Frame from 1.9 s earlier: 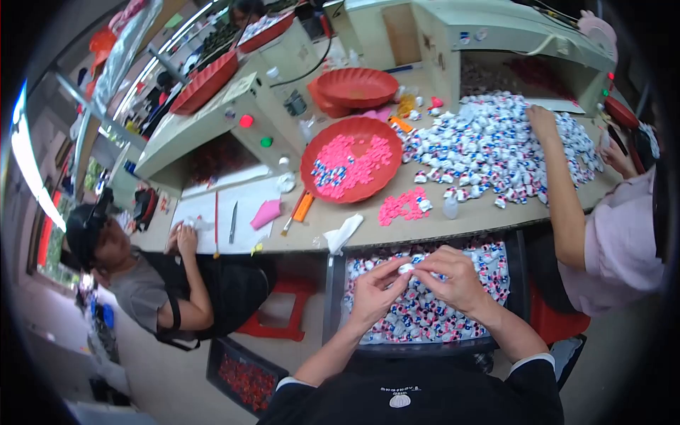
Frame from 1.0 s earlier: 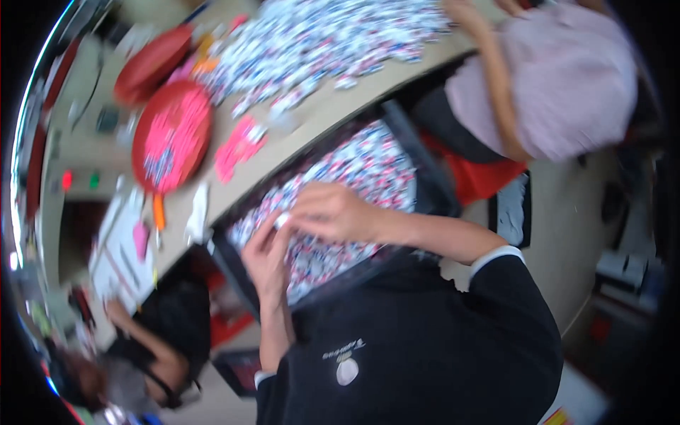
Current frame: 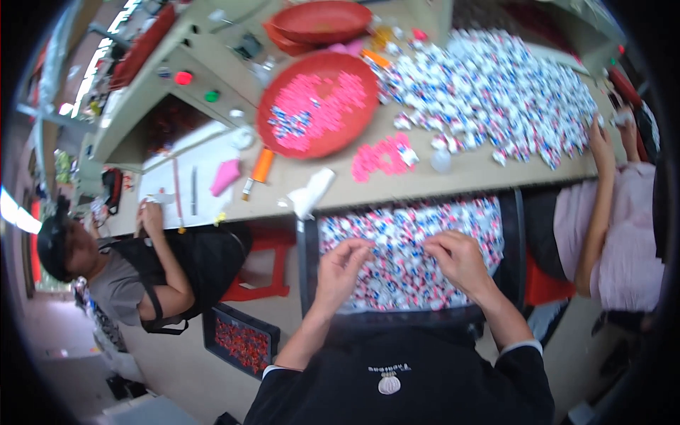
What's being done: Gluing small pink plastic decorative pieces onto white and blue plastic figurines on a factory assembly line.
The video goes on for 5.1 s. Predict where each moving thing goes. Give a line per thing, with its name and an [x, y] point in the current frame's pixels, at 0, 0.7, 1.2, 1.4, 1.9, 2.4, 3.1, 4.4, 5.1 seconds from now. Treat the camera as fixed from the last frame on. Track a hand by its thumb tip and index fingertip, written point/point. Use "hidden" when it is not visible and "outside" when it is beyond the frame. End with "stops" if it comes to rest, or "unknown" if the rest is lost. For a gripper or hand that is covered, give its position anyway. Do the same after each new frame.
red scalloped plastic tray: outside outside outside outside outside outside outside [147, 12] [347, 259]
heap of white and blue figurines: outside outside outside outside outside outside outside outside [325, 275]
left hand: [364, 249]/[371, 249] outside outside outside outside outside outside [238, 1]/outside [208, 219]/[255, 188]
right hand: [430, 246]/[430, 243] [406, 266]/[408, 265] [402, 287]/[401, 286] [403, 286]/[400, 286] [401, 286]/[399, 287] [415, 275]/[411, 281] outside outside [459, 249]/[425, 225]

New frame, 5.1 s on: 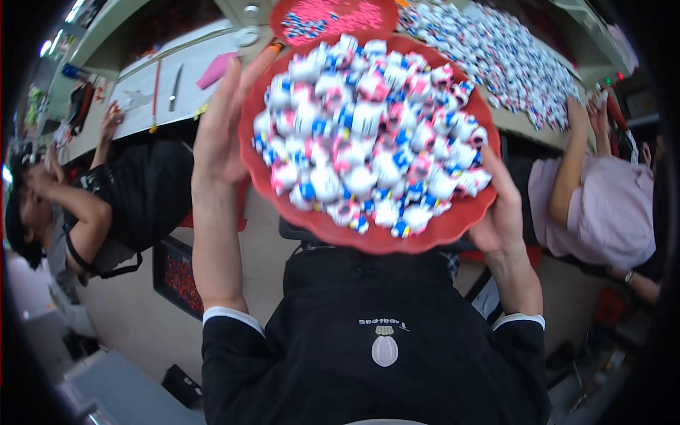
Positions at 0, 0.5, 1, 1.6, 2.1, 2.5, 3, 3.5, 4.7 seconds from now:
red scalloped plastic tray: [370, 145] [407, 237] [412, 227] [430, 218] [447, 229] [448, 235] [397, 163] hidden hidden
heap of white and blue figurines: [367, 136] [404, 228] [406, 218] [417, 182] [415, 170] [415, 170] hidden hidden hidden
left hand: [232, 62]/[281, 59] [351, 208]/[343, 179] [339, 165]/[357, 184] [335, 155]/[349, 168] [343, 180]/[359, 183] [336, 185]/[358, 194] [270, 174]/[248, 98] [252, 141]/[270, 131] [373, 176]/[374, 143]
right hand: [489, 146]/[452, 126] [493, 222]/[454, 222] [508, 212]/[463, 206] [526, 177]/[498, 205] [540, 190]/[515, 224] [543, 186]/[522, 224] [498, 176]/[471, 149] unknown

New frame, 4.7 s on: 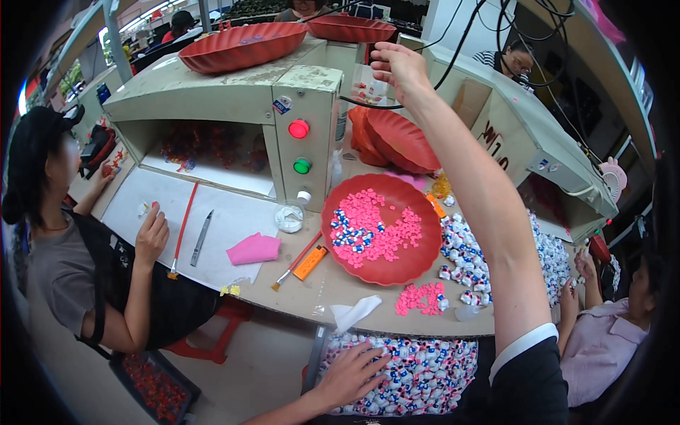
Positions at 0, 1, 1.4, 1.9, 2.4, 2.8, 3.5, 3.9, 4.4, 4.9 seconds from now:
small translucent glue bottle: [465, 312] [465, 312] [465, 312] [465, 312] [465, 312] [465, 312] [465, 312] [462, 311] [466, 355] [408, 354]
white tissue: [354, 313] [354, 313] [354, 313] [354, 313] [354, 313] [354, 313] [354, 313] [354, 313] [366, 301] [384, 342]
left hand: [383, 380]/[390, 355] [376, 390]/[382, 354] [394, 377]/[399, 352] [368, 375]/[372, 359] [368, 385]/[372, 357] [369, 382]/[370, 358] [400, 405]/[413, 379] [413, 417]/[431, 390] [377, 324]/[379, 314] [378, 339]/[384, 324]
right hand: [382, 51]/[376, 46] [397, 391]/[404, 366] [422, 368]/[433, 354] [422, 404]/[431, 385] [386, 388]/[393, 368] [411, 411]/[421, 391] [474, 337]/[481, 324] [457, 318]/[465, 304] [456, 361]/[463, 343] [400, 364]/[403, 342]

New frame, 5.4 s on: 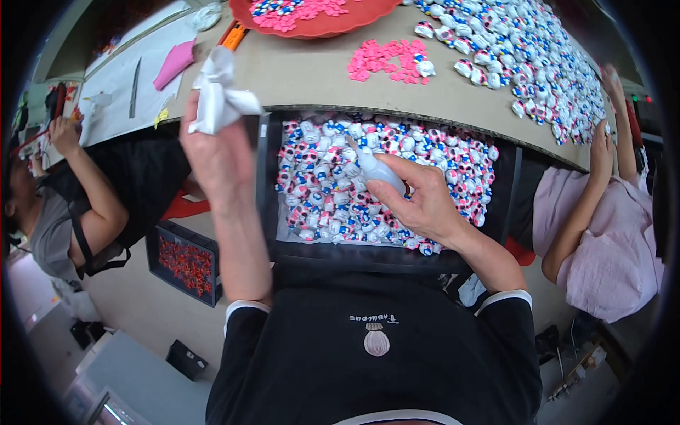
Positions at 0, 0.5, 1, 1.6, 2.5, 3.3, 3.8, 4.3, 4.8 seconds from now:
small translucent glue bottle: [381, 175] [426, 164] [411, 164] [244, 155] [242, 204] [244, 276] [248, 289] stops
white tissue: [220, 93] [282, 70] stops
orange lighter: [234, 37] [234, 37] [234, 37] [234, 37] [241, 92] [227, 231] [225, 250] stops
left hand: [227, 89]/[232, 71] [308, 85]/[309, 62] [395, 144]/[402, 125] [213, 150]/[219, 129] [222, 187]/[240, 170] [226, 261]/[239, 245] [228, 278]/[240, 260] stops
right hand: [372, 185]/[369, 163] [417, 175]/[409, 155] [406, 176]/[394, 152] [270, 147]/[267, 127] [241, 98]/[244, 91] [208, 226]/[237, 227] [208, 247]/[237, 242] [207, 246]/[240, 241] [208, 245]/[232, 245]

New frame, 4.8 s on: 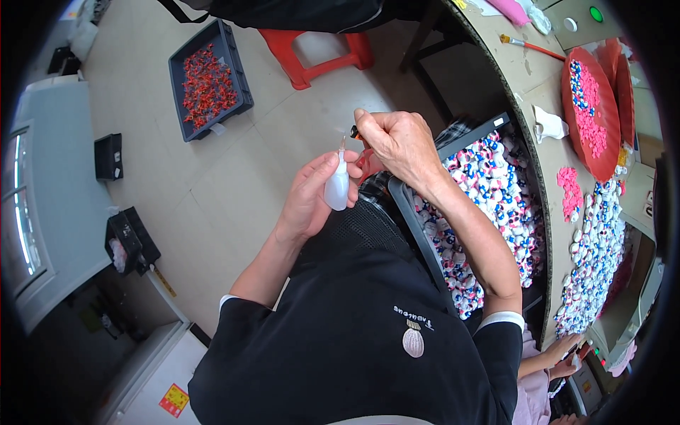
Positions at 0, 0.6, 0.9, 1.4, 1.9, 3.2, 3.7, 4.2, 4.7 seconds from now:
small translucent glue bottle: [337, 187] [338, 187] [342, 182] [447, 165] [545, 273] stops
orange lighter: [357, 133] [356, 135] [439, 102] [547, 72] stops
white and blue figurine: [575, 215] [575, 215] [575, 215] [575, 215] [575, 215] [529, 219] stops
left hand: [329, 154]/[356, 155] [329, 155]/[355, 156] [332, 154]/[356, 155] [433, 130]/[449, 137] [559, 224]/[571, 214] [524, 224]/[532, 209] stops
right hand: [361, 115]/[363, 138] [360, 116]/[371, 143] [397, 104]/[405, 123] [514, 123]/[517, 120] [527, 264]/[539, 253] [526, 268]/[537, 259] [525, 266]/[534, 257] [526, 267]/[533, 258] [531, 268]/[538, 259]

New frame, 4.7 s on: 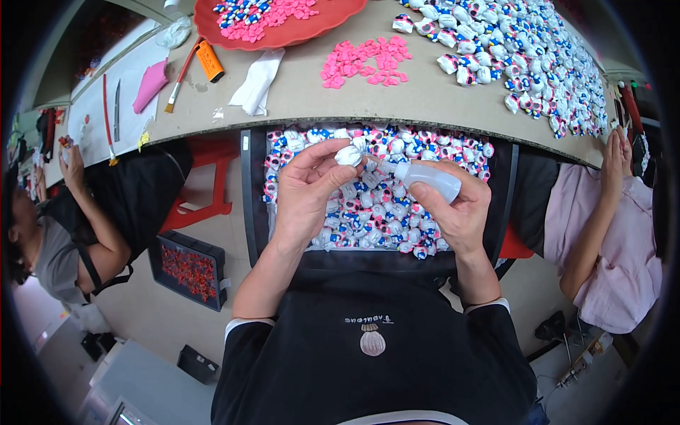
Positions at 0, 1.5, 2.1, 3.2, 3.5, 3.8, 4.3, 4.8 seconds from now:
small translucent glue bottle: [430, 182] [437, 69] stops
white and blue figurine: [348, 156] [361, 169] [364, 169] [375, 170] [395, 168] [417, 166] [391, 162] [356, 157]
small pink heart piece: hidden hidden [372, 173] [373, 172] [396, 167] [418, 163] [397, 160] [363, 151]
left hand: [350, 170]/[345, 140] [366, 183]/[355, 156] [367, 183]/[367, 153] [365, 184]/[375, 152] [379, 185]/[390, 152] [373, 179]/[381, 182] [388, 177]/[383, 150] [357, 172]/[353, 144]
right hand: [413, 187]/[417, 163] [385, 172]/[381, 159] [384, 178]/[383, 164] [385, 184]/[389, 161] [400, 181]/[401, 158] [421, 181]/[422, 157] [403, 174]/[400, 150] [385, 175]/[375, 161]

